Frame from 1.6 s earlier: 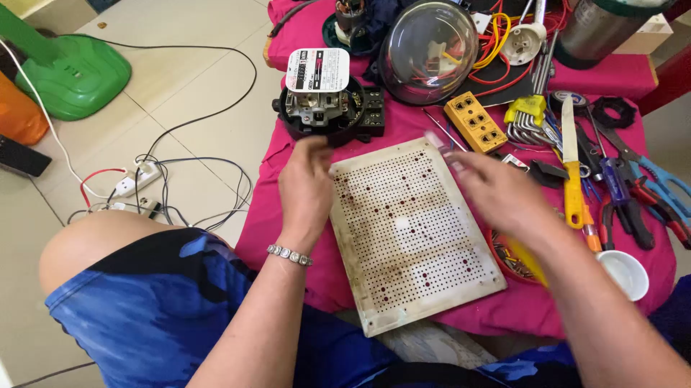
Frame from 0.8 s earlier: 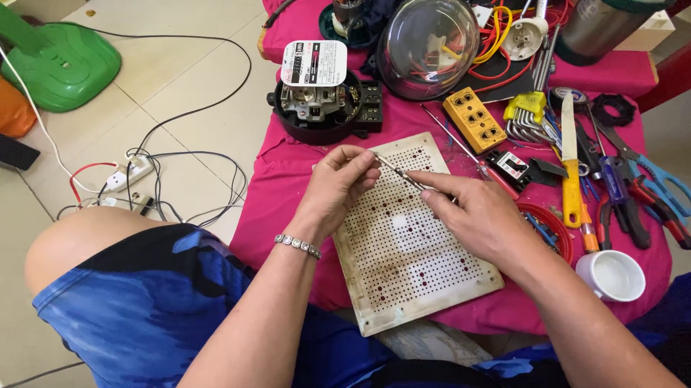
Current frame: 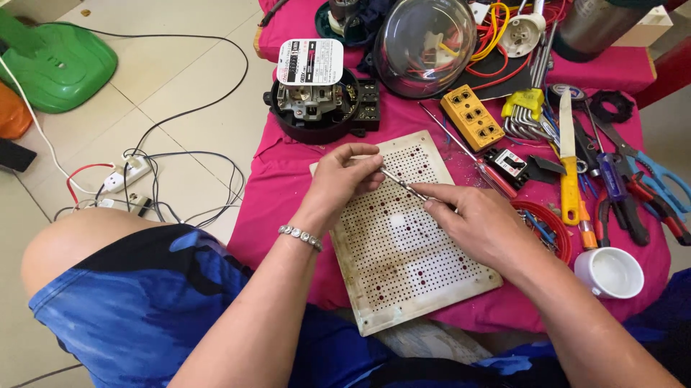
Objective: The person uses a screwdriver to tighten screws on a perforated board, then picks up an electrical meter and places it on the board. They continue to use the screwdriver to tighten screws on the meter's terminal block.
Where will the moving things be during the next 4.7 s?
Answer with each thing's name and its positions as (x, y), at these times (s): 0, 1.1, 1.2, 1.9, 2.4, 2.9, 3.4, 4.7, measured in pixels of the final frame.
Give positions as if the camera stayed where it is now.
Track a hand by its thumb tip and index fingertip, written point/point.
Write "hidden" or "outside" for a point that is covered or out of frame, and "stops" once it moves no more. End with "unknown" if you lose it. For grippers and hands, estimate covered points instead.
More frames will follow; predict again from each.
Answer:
yellow and red handled screwdriver: (430, 200) (479, 256) (479, 256) (477, 239) (451, 169) (460, 191) (493, 236) (520, 106)
small metal screw: (384, 172) (406, 150) (404, 146) (401, 155) hidden hidden hidden hidden
left hand: (381, 158)/(377, 152) (395, 162)/(367, 145) (393, 160)/(367, 144) (395, 154)/(399, 151) (392, 157)/(395, 152) (384, 134)/(389, 125) (388, 145)/(389, 142) (389, 154)/(387, 149)
right hand: (433, 207)/(414, 192) (442, 198)/(432, 185) (441, 197)/(430, 185) (437, 192)/(427, 181) (462, 182)/(453, 169) (468, 204)/(466, 181) (477, 244)/(490, 218) (503, 113)/(483, 109)

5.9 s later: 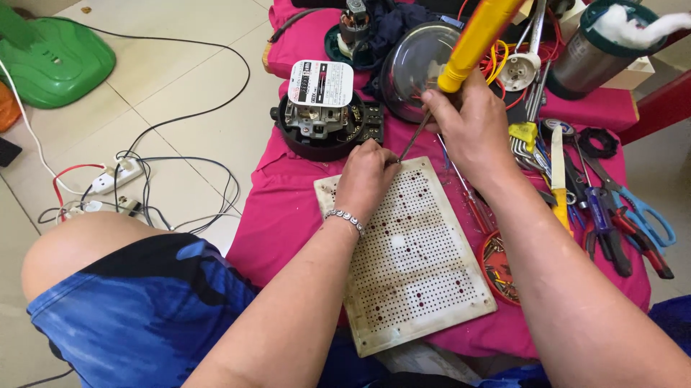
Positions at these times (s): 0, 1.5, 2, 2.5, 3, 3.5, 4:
yellow and red handled screwdriver: (451, 78) (448, 80) (440, 79) (430, 87) (444, 82) (474, 112) (571, 83)
small metal screw: hidden hidden hidden hidden hidden (413, 168) (426, 163)
left hand: (396, 168)/(393, 167) (405, 169)/(398, 162) (400, 167)/(396, 161) (400, 166)/(397, 161) (400, 166)/(397, 160) (401, 181)/(386, 172) (403, 171)/(390, 163)
right hand: (432, 98)/(440, 77) (410, 123)/(418, 119) (404, 131)/(418, 130) (407, 141)/(404, 134) (403, 132)/(414, 131) (437, 141)/(432, 140) (496, 118)/(486, 123)

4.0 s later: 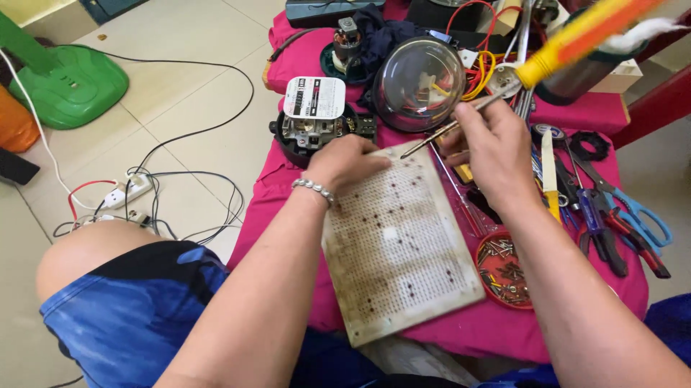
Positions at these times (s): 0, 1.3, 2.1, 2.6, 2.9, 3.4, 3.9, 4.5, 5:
yellow and red handled screwdriver: (529, 73) (453, 89) (439, 87) (423, 88) (420, 92) (431, 94) (430, 94) (426, 90) (423, 104)
small metal screw: (407, 154) (395, 162) (394, 160) hidden hidden hidden hidden hidden hidden
left hand: (390, 164)/(379, 159) (396, 170)/(393, 164) (398, 171)/(392, 165) (399, 166)/(395, 160) (398, 164)/(394, 159) (399, 165)/(396, 162) stops
right hand: (466, 109)/(459, 115) (419, 122)/(416, 132) (405, 121)/(415, 132) (392, 123)/(409, 130) (401, 140)/(397, 133) (397, 139)/(406, 136) (400, 140)/(404, 139) (397, 143)/(403, 140) (398, 149)/(393, 139)

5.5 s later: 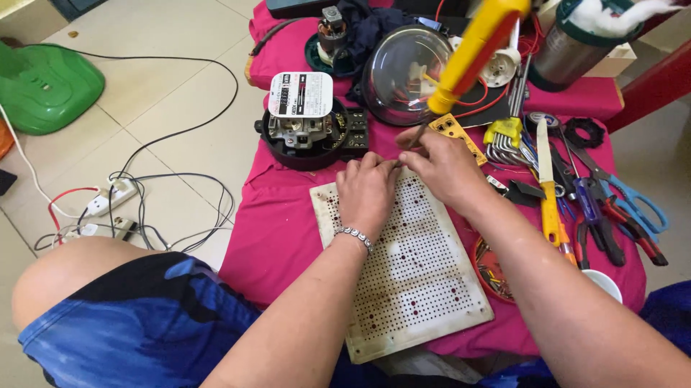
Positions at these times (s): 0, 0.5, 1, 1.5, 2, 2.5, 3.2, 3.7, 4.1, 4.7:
yellow and red handled screwdriver: (441, 102) (432, 85) (423, 102) (422, 88) (540, 118) (501, 153) (494, 157) (464, 155) stops
black electrical meter with white faceplate: (304, 121) (304, 121) (304, 121) (304, 121) (304, 121) (304, 121) (304, 121) (314, 126) (323, 129) (359, 131)
left hand: (397, 172)/(397, 167) (400, 171)/(396, 166) (403, 170)/(398, 166) (401, 173)/(397, 167) (404, 178)/(391, 172) (411, 180)/(398, 177) (372, 183)/(372, 166) (311, 156)/(291, 157) (306, 156)/(294, 148) (309, 160)/(312, 133)
right hand: (403, 158)/(398, 142) (398, 145)/(406, 146) (400, 154)/(394, 147) (396, 147)/(403, 145) (519, 191)/(527, 200) (521, 204)/(526, 204) (509, 175)/(516, 175) (428, 178)/(428, 173) (399, 142)/(398, 138) (424, 138)/(432, 157)

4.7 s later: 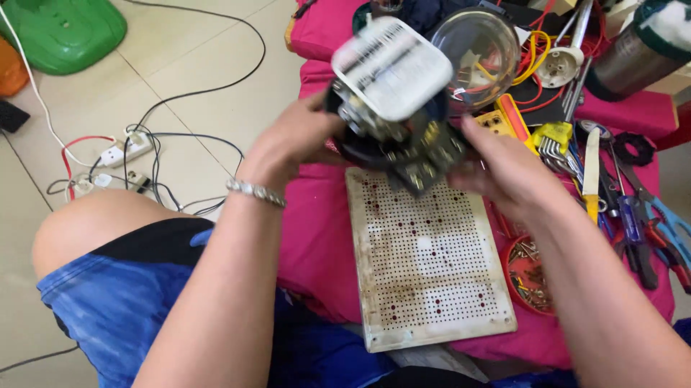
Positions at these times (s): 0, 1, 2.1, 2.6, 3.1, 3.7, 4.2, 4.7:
black electrical meter with white faceplate: (394, 105) (469, 218) (471, 220) (480, 208) (492, 196) (463, 219) (453, 204) (449, 206)
left hand: (339, 129)/(342, 101) (414, 201)/(424, 174) (419, 196)/(424, 175) (426, 195)/(425, 191) (440, 198)/(425, 171) (406, 201)/(411, 171) (396, 193)/(404, 169) (341, 209)/(317, 202)
right hand: (463, 120)/(463, 141) (512, 260)/(506, 256) (507, 267)/(498, 264) (526, 253)/(522, 244) (545, 228)/(534, 224) (499, 270)/(505, 272) (508, 250)/(498, 238) (525, 211)/(512, 209)

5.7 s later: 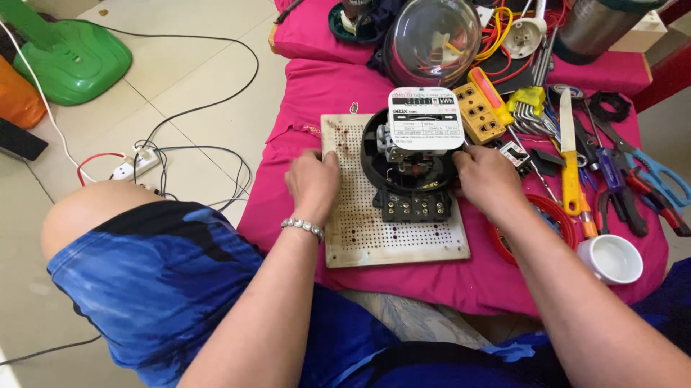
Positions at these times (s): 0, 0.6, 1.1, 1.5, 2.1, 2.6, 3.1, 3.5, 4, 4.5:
left hand: (333, 155)/(325, 161) (361, 148)/(350, 136) (352, 153)/(350, 136) stops
right hand: (455, 156)/(454, 162) (451, 152)/(450, 158) (447, 149)/(450, 147) (446, 145)/(455, 141) (445, 149)/(451, 143) stops

